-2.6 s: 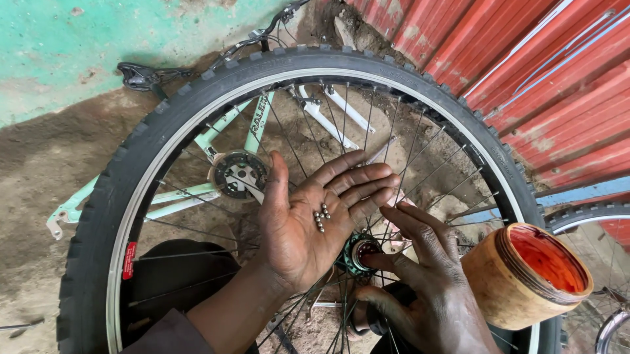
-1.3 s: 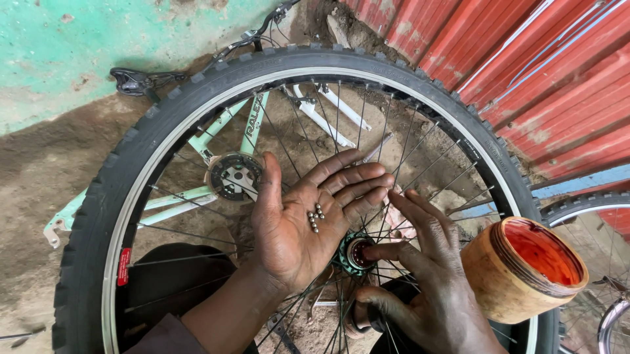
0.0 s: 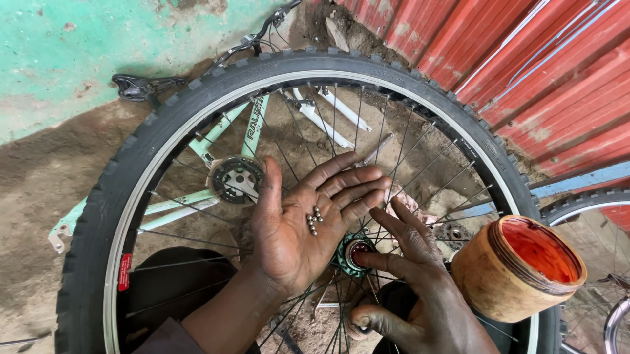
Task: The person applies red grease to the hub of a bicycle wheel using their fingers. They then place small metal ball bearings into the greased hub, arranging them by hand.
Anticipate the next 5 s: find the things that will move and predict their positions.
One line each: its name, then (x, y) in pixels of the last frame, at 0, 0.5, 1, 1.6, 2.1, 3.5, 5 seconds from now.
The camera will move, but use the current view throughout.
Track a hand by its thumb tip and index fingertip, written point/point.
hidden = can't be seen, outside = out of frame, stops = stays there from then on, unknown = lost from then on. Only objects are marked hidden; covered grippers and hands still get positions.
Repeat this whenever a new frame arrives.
bunch of small steel ball bearings: (314, 220) (315, 219) (316, 219) (332, 240) (339, 255) (301, 217) (301, 218)
left hand: (259, 159)/(356, 156) (264, 159)/(358, 156) (263, 158)/(359, 154) (276, 177)/(381, 176) (287, 183)/(395, 187) (240, 156)/(339, 148) (245, 157)/(338, 151)
right hand: (347, 327)/(351, 267) (354, 318)/(356, 257) (353, 316)/(370, 279) (367, 333)/(363, 230) (367, 273)/(403, 202) (355, 309)/(358, 259) (366, 308)/(372, 248)

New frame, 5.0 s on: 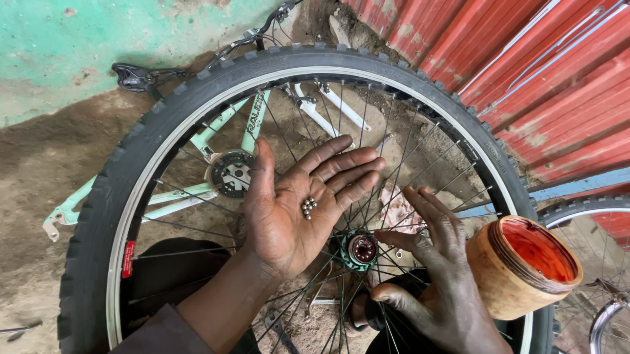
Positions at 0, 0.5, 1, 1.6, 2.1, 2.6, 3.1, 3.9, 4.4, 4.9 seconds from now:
left hand: (254, 144)/(348, 143) (256, 143)/(350, 142) (261, 146)/(349, 145) (264, 145)/(350, 146) (259, 147)/(348, 146) (263, 145)/(351, 146) (268, 144)/(354, 148) (269, 146)/(360, 147) (265, 143)/(360, 145) (264, 143)/(359, 142)
right hand: (367, 300)/(374, 242) (373, 305)/(373, 262) (371, 311)/(365, 251) (373, 314)/(370, 264) (383, 306)/(363, 249) (393, 309)/(389, 251) (372, 299)/(372, 240) (351, 341)/(362, 247) (352, 308)/(368, 228) (360, 315)/(369, 244)

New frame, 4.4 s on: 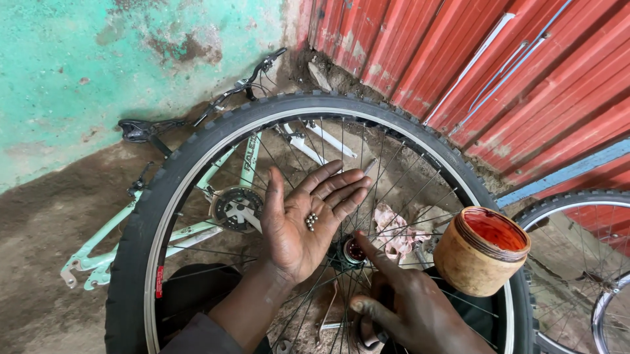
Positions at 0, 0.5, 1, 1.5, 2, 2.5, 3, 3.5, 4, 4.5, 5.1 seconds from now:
bicycle wheel with black knobby tire and green hub: (350, 252) (350, 252) (350, 252) (350, 252) (318, 258) (302, 254) (324, 245) (368, 143) (365, 199) (357, 235) (353, 251)
tan jar of red grease: (481, 251) (481, 251) (479, 248) (561, 233) (528, 177) (559, 228) (526, 226) outside (572, 112) (532, 175) (526, 209)
left hand: (266, 171)/(341, 164) (266, 170)/(340, 162) (259, 168)/(326, 167) (195, 151)/(205, 164) (103, 181)/(97, 193) (100, 202)/(98, 238) (110, 193)/(105, 228) outside outside/(32, 76) (97, 177)/(138, 180) (128, 169)/(150, 192)
right hand: (351, 303)/(358, 235) (359, 310)/(360, 249) (459, 261)/(580, 214) (545, 246)/outside (514, 191)/(602, 165) (538, 228)/(622, 238) (520, 229)/(533, 214) outside/(606, 136) (591, 111)/(577, 105) (530, 181)/(571, 168) (518, 216)/(552, 204)

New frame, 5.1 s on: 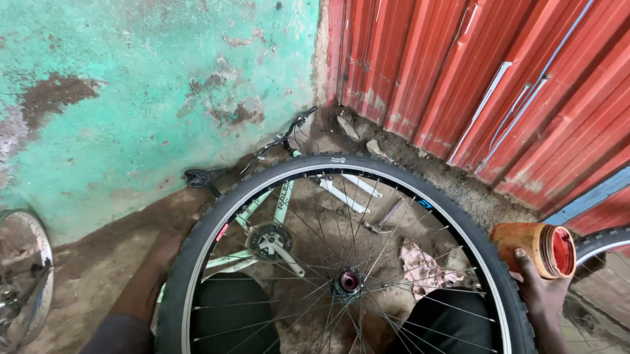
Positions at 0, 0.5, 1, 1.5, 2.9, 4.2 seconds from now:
bicycle wheel with black knobby tire and green hub: (348, 283) (330, 289) stops
tan jar of red grease: (533, 250) (426, 175) (329, 239) (323, 252) (324, 234) (338, 215)
left hand: (177, 212)/(192, 230) (279, 177)/(301, 190) (271, 212)/(321, 226) (275, 221)/(319, 224) (284, 242)/(302, 214) (283, 219)/(326, 231)
right hand: (522, 257)/(558, 244) (406, 209)/(446, 157) (316, 276)/(346, 196) (326, 303)/(356, 189) (332, 261)/(352, 248) (320, 254)/(391, 189)

